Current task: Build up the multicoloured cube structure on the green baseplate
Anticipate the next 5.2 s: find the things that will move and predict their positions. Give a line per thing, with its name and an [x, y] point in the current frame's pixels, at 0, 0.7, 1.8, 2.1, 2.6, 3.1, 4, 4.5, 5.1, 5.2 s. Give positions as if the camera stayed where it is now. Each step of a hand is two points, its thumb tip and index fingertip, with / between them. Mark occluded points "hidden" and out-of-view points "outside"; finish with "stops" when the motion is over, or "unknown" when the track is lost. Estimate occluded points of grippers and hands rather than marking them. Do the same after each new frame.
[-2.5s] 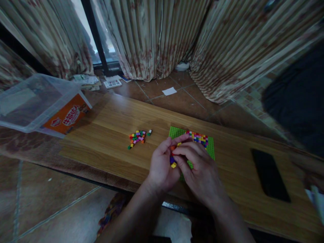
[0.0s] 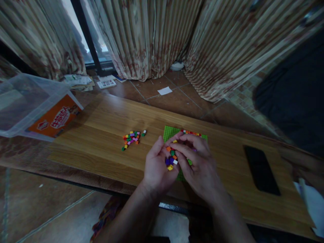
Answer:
handful of multicoloured cubes: [171, 159] [171, 159] [163, 152] [166, 156] [174, 161] [173, 158] [170, 153] [170, 153] [167, 156] [166, 154]
red cube: hidden hidden [202, 140] [193, 142] [179, 146] [183, 149] [191, 145] [192, 145] [192, 144] hidden
left hand: [163, 137]/[181, 132] [165, 136]/[182, 134] [160, 140]/[167, 138] [168, 142]/[173, 144] [182, 145]/[182, 158] [185, 140]/[182, 158] [177, 139]/[176, 150] [176, 138]/[176, 149] [170, 142]/[173, 145] [168, 143]/[172, 142]
right hand: [179, 152]/[169, 145] [178, 150]/[171, 150] [203, 142]/[200, 135] [194, 145]/[191, 140] [184, 150]/[179, 147] [183, 152]/[182, 148] [193, 146]/[191, 145] [192, 145]/[192, 146] [194, 146]/[191, 147] [196, 146]/[193, 145]

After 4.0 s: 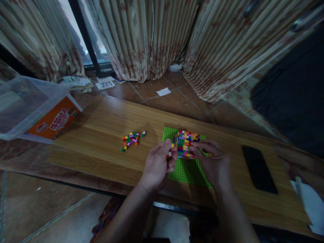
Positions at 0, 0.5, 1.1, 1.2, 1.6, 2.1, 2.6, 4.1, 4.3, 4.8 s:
handful of multicoloured cubes: [170, 154] [169, 154] [166, 157] [166, 155] [167, 155] [104, 143] [86, 144] [123, 137] [123, 138] [121, 138]
left hand: [176, 139]/[175, 150] [176, 139]/[175, 150] [169, 143]/[173, 146] [167, 143]/[171, 143] [164, 142]/[175, 136] [98, 133]/[97, 127] [76, 135]/[76, 126] [115, 130]/[120, 119] [114, 130]/[118, 119] [112, 130]/[115, 118]
right hand: [192, 146]/[190, 145] [191, 146]/[191, 146] [193, 147]/[190, 148] [195, 146]/[192, 146] [185, 154]/[184, 151] [139, 146]/[135, 147] [125, 142]/[129, 142] [196, 146]/[193, 146] [195, 146]/[194, 144] [194, 146]/[191, 145]

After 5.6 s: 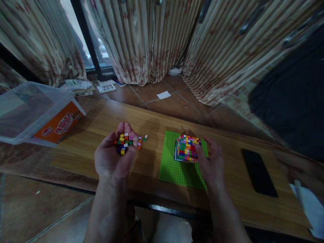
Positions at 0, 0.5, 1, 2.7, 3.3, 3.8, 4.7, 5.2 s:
handful of multicoloured cubes: [124, 142] [121, 143] [90, 147] [122, 149] [132, 149] [125, 148] [112, 145] [123, 146]
left hand: [115, 135]/[120, 124] [112, 136]/[117, 125] [78, 142]/[79, 130] [120, 138]/[121, 133] [129, 135]/[129, 133] [127, 135]/[127, 131] [106, 136]/[105, 130] [120, 136]/[120, 131]
right hand: [197, 144]/[202, 137] [196, 145]/[201, 138] [122, 147]/[138, 128] unknown

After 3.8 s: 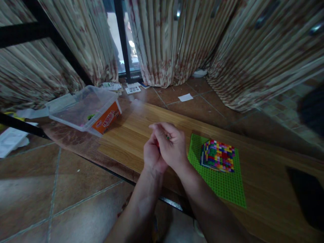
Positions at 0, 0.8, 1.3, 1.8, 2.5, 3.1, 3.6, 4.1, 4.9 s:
handful of multicoloured cubes: [158, 144] [146, 140] [155, 142] [161, 135] [136, 138] [135, 139] [131, 139] [169, 147] [204, 154]
yellow cube: hidden hidden hidden hidden [156, 138] [156, 138] [148, 136] [179, 143] hidden
green cube: hidden hidden hidden hidden [162, 151] hidden hidden hidden [246, 156]
left hand: [159, 132]/[162, 129] [141, 132]/[142, 126] [152, 133]/[154, 129] [154, 130]/[158, 132] [130, 131]/[130, 124] [129, 131]/[129, 124] [123, 133]/[125, 125] [165, 136]/[170, 132] [197, 142]/[205, 140]
right hand: [157, 124]/[152, 128] [164, 143]/[165, 146] [171, 127]/[171, 136] [149, 125]/[152, 136] [166, 136]/[166, 136] [156, 138]/[154, 138] [149, 135]/[147, 134] [173, 146]/[167, 140] [253, 159]/[254, 155]

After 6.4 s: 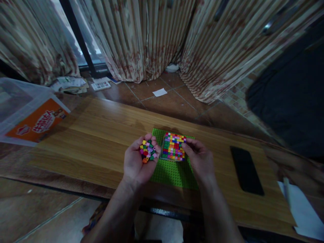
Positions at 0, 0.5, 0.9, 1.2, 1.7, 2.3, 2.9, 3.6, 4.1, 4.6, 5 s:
handful of multicoloured cubes: [149, 151] [150, 151] [153, 151] [153, 151] [153, 152] [141, 151] [135, 150] [136, 152] [137, 153] [145, 151] [151, 152]
green cube: hidden hidden hidden [158, 159] [160, 156] [141, 168] [133, 172] [181, 146] [181, 146] hidden hidden
pink cube: hidden hidden hidden hidden hidden hidden hidden [138, 163] [138, 164] [144, 168] [148, 171]
left hand: [145, 139]/[148, 137] [146, 139]/[150, 137] [148, 138]/[154, 133] [149, 138]/[156, 131] [149, 138]/[156, 134] [139, 140]/[142, 138] [133, 139]/[135, 137] [135, 139]/[136, 137] [137, 140]/[138, 137] [141, 138]/[146, 133] [147, 138]/[153, 132]
right hand: [182, 143]/[184, 140] [182, 143]/[184, 139] [180, 147]/[178, 145] [161, 164]/[158, 159] [162, 159]/[158, 157] [146, 168]/[140, 171] [136, 176]/[128, 173] [182, 148]/[183, 146] [181, 146]/[187, 145] [195, 142]/[199, 145] [163, 161]/[162, 158]

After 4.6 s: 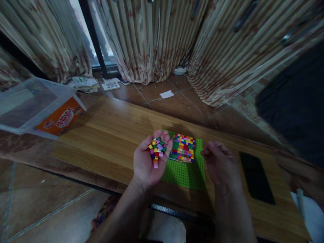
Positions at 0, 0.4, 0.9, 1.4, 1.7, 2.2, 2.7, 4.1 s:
handful of multicoloured cubes: [157, 150] [163, 151] [164, 153] [166, 154] [157, 149] [154, 149] [155, 149] [159, 151]
light pink cube: hidden hidden [175, 149] [180, 151] [209, 147] [200, 150] [194, 147] [194, 147]
pink cube: [156, 165] [161, 169] [161, 170] [162, 172] [154, 167] [152, 165] [153, 165] [157, 167]
left hand: [154, 137]/[159, 132] [159, 137]/[166, 132] [161, 138]/[170, 130] [163, 139]/[172, 133] [154, 137]/[161, 130] [151, 137]/[158, 129] [152, 137]/[158, 129] [156, 138]/[162, 131]
right hand: [206, 144]/[209, 147] [176, 160]/[175, 157] [180, 154]/[176, 147] [183, 153]/[182, 152] [207, 148]/[208, 145] [199, 149]/[199, 148] [194, 148]/[195, 149] [196, 146]/[198, 150]

